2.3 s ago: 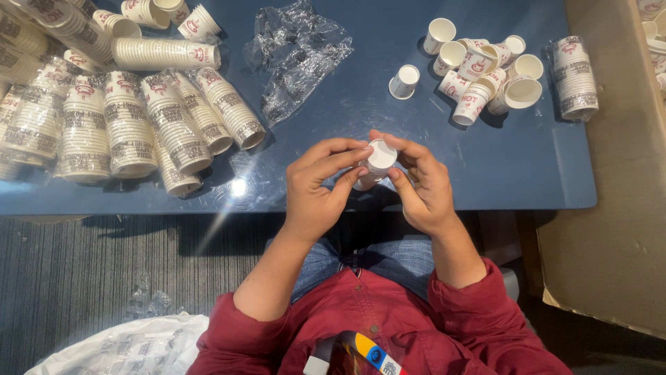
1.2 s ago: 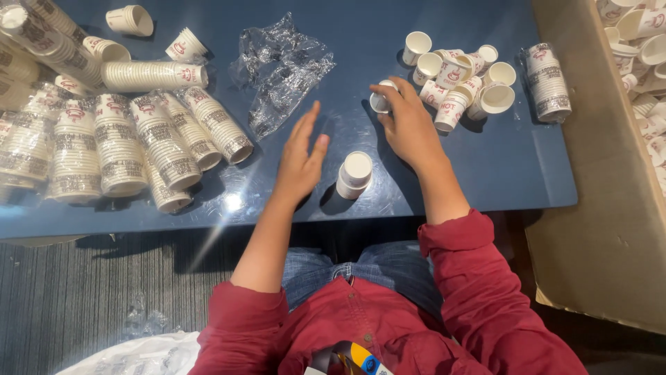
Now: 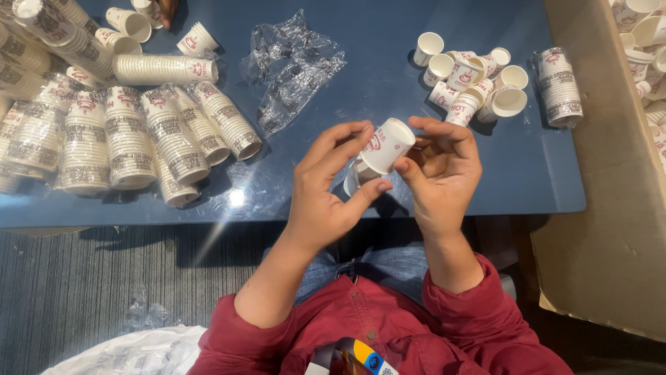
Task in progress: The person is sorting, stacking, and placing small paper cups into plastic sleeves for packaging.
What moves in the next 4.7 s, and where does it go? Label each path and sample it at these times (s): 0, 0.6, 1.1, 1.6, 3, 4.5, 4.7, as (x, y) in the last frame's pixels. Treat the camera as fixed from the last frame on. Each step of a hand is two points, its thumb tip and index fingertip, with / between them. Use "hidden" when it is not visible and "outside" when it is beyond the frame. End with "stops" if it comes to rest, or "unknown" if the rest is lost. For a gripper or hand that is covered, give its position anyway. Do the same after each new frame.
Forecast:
white paper cup with red print: (386, 146) (383, 152) (383, 155) (375, 162) (365, 168) (367, 160) (367, 160)
white paper cup with red print: (463, 108) (463, 108) (463, 108) (463, 108) (463, 108) (381, 108) (389, 103)
left hand: (387, 179)/(372, 130) (372, 163)/(372, 125) (364, 162)/(374, 140) (357, 165)/(369, 146) (365, 191)/(358, 140) (370, 133)/(381, 80) (373, 127)/(379, 88)
right hand: (398, 160)/(424, 130) (382, 174)/(400, 137) (389, 169)/(404, 141) (377, 177)/(388, 158) (373, 187)/(380, 158) (386, 116)/(392, 96) (392, 110)/(399, 91)

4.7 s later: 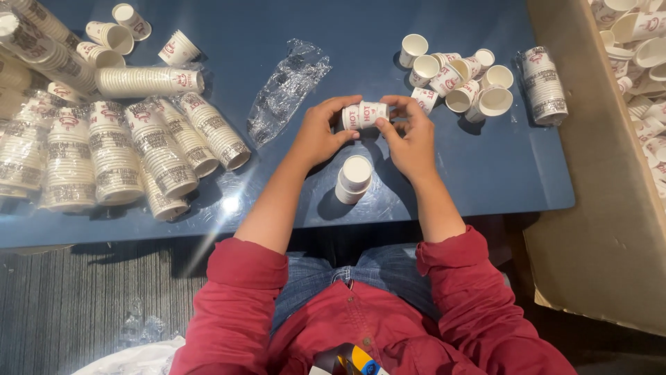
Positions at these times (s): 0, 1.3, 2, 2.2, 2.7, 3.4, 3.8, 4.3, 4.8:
stack of white paper cups: (353, 181) (353, 181) (353, 181) (353, 181) (353, 181) (353, 181) (347, 195) stops
white paper cup with red print: (352, 117) (407, 113) (370, 153) (368, 158) (366, 158) (356, 169) (356, 167) (356, 175) (355, 178)
left hand: (359, 138)/(363, 98) (332, 110)/(340, 101) (355, 165)/(352, 142) (354, 165)/(350, 144) (359, 172)/(347, 146) (345, 174)/(352, 147) (339, 169)/(345, 141) (339, 174)/(352, 157) (340, 180)/(352, 164)
right hand: (376, 120)/(383, 101) (424, 110)/(422, 90) (396, 163)/(401, 137) (389, 161)/(400, 133) (388, 159)/(392, 143) (364, 184)/(373, 159) (369, 176)/(373, 159) (367, 182)/(370, 170) (367, 186)/(369, 173)

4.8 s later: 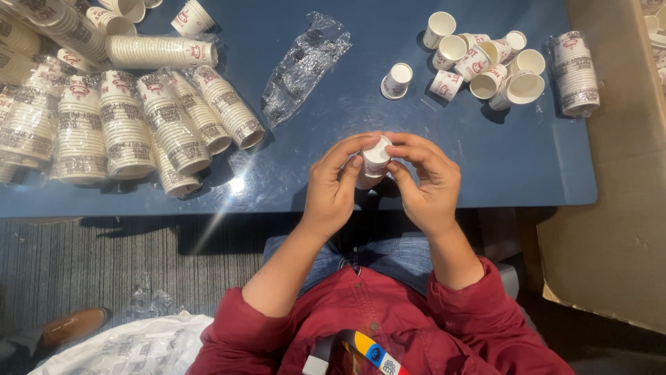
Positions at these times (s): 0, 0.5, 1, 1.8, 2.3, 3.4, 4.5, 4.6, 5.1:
stack of white paper cups: (371, 170) (371, 167) (376, 161) (439, 150) (407, 141) (438, 132) (439, 136) (440, 139) (444, 139)
clear printed plastic sleeve: (306, 69) (306, 69) (306, 69) (344, 138) (346, 136) (350, 153) (344, 163) stops
left hand: (360, 156)/(374, 139) (371, 177)/(364, 131) (326, 134)/(325, 104) (332, 157)/(327, 151) (302, 151)/(306, 143) (308, 156)/(297, 143) (291, 152)/(294, 149) (287, 151)/(293, 151) (280, 149)/(278, 136)
right hand: (388, 164)/(391, 151) (375, 181)/(395, 140) (358, 185)/(365, 151) (392, 170)/(413, 147) (377, 165)/(389, 130) (402, 157)/(415, 140) (403, 163)/(414, 146) (402, 163)/(414, 148) (405, 164)/(419, 146)

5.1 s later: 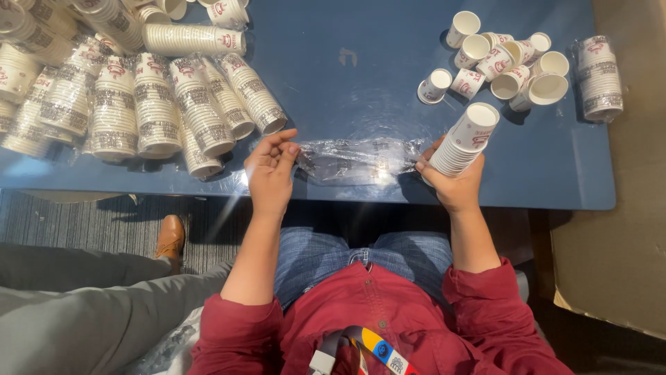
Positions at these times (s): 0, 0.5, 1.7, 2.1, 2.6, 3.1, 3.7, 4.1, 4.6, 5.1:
stack of white paper cups: (464, 141) (470, 144) (475, 144) (428, 168) (410, 200) (395, 206) (387, 216) stops
clear printed plastic sleeve: (360, 161) (360, 165) (332, 165) (317, 157) (306, 174) (307, 162) (314, 161) (322, 158) (327, 148) (349, 147)
left hand: (296, 144)/(295, 131) (291, 160)/(296, 153) (381, 182)/(374, 178) (346, 165)/(341, 166) (349, 197)/(356, 187) (346, 193)/(353, 180) (345, 208)/(362, 187) (344, 213)/(366, 192) (361, 223)/(375, 215) (354, 227)/(346, 211)
right hand: (420, 164)/(436, 147) (422, 165)/(443, 145) (425, 164)/(446, 145) (403, 201)/(410, 178) (399, 235)/(403, 197) (387, 243)/(392, 212) (381, 248)/(388, 216) (382, 232)/(378, 201) (384, 230)/(381, 217) (390, 232)/(382, 208)

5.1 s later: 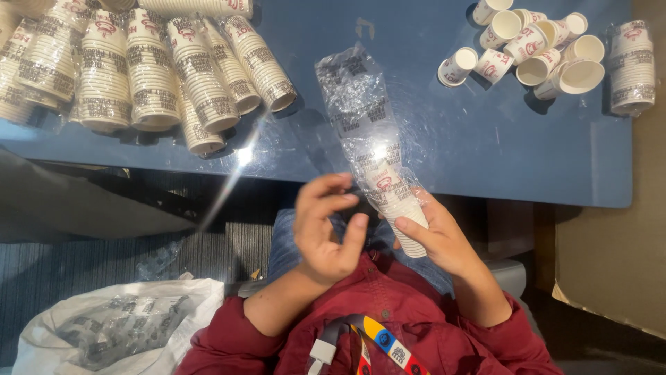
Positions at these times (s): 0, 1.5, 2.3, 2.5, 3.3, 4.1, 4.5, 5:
stack of white paper cups: (399, 206) (384, 212) (375, 206) (382, 207) (409, 203) (392, 194) (392, 190) (379, 214)
clear printed plastic sleeve: (362, 127) (350, 155) (360, 147) (369, 153) (405, 178) (390, 189) (390, 185) (384, 220)
left hand: (367, 215)/(361, 198) (386, 212)/(371, 175) (388, 222)/(378, 188) (393, 227)/(384, 189) (402, 260)/(355, 188) (413, 240)/(404, 195) (423, 257)/(419, 216) (382, 213)/(382, 186)
right hand: (399, 220)/(392, 195) (389, 227)/(394, 194) (381, 266)/(403, 201) (383, 257)/(390, 211) (399, 255)/(409, 211) (406, 232)/(432, 218) (420, 217)/(433, 224) (401, 244)/(420, 216)

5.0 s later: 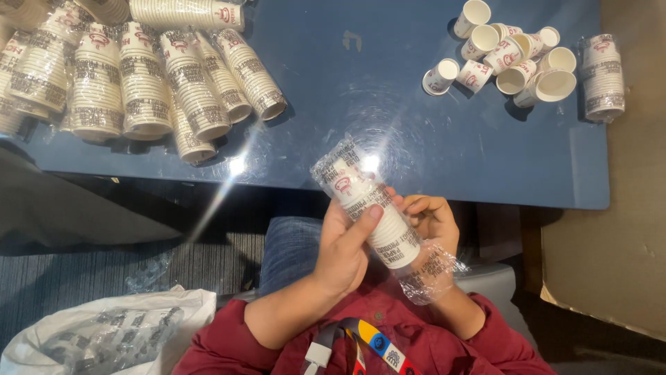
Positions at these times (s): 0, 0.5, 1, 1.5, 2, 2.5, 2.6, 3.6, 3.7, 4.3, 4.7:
stack of white paper cups: (373, 210) (379, 195) (358, 182) (361, 189) (374, 190) (346, 194) (316, 182) (134, 57) (130, 49) stops
clear printed plastic sleeve: (378, 217) (386, 208) (365, 194) (358, 185) (371, 185) (342, 189) (313, 177) (134, 55) (130, 47) stops
left hand: (376, 210)/(374, 184) (401, 230)/(400, 206) (381, 222)/(371, 178) (393, 241)/(323, 171) (395, 259)/(385, 194) (357, 256)/(344, 199) (335, 257)/(302, 194) (111, 107)/(99, 88) (107, 103)/(93, 81) (222, 169)/(174, 127) (356, 152)/(350, 131)
right hand: (394, 239)/(412, 213) (397, 218)/(421, 204) (428, 262)/(430, 243) (400, 241)/(405, 238) (398, 224)/(438, 203) (368, 224)/(378, 211) (352, 219)/(351, 206) (155, 115)/(114, 80) (156, 119)/(109, 76) (202, 129)/(188, 99) (430, 145)/(441, 122)

